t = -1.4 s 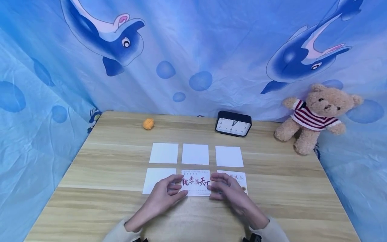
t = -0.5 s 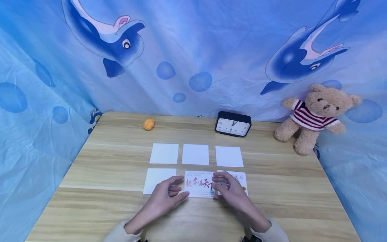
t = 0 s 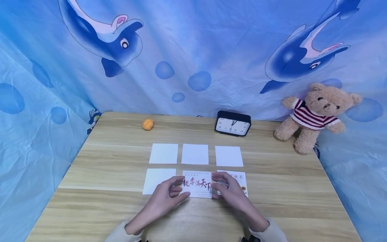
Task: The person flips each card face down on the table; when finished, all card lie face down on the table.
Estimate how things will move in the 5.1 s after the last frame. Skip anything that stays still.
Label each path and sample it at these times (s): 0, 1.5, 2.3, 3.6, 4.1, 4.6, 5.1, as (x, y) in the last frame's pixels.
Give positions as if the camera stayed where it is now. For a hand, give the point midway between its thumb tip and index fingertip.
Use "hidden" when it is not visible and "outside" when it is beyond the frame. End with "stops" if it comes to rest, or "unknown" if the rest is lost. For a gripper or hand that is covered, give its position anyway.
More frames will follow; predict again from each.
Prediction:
left hand: (184, 187) (185, 189) (193, 188) (178, 182) stops
right hand: (209, 181) (207, 176) (194, 181) (205, 178) stops

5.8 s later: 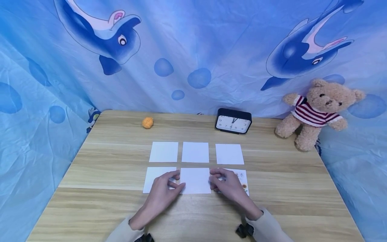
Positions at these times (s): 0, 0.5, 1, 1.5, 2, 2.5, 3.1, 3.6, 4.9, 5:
left hand: (179, 181) (184, 182) (202, 185) (214, 187) (219, 188) (221, 189) (222, 191) (225, 190) (226, 176) (227, 177)
right hand: (207, 177) (218, 176) (233, 175) (243, 177) (244, 178) (246, 177) (247, 176) (248, 172) (229, 179) (227, 180)

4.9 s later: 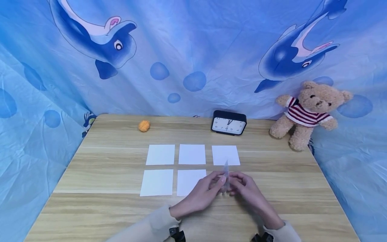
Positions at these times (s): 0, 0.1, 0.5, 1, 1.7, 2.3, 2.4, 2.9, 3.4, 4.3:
left hand: (223, 177) (223, 177) (220, 177) (215, 176) (210, 178) (210, 178) (210, 178) (212, 178) (215, 180) (216, 176)
right hand: (225, 179) (224, 180) (222, 180) (225, 177) (234, 176) (237, 178) stops

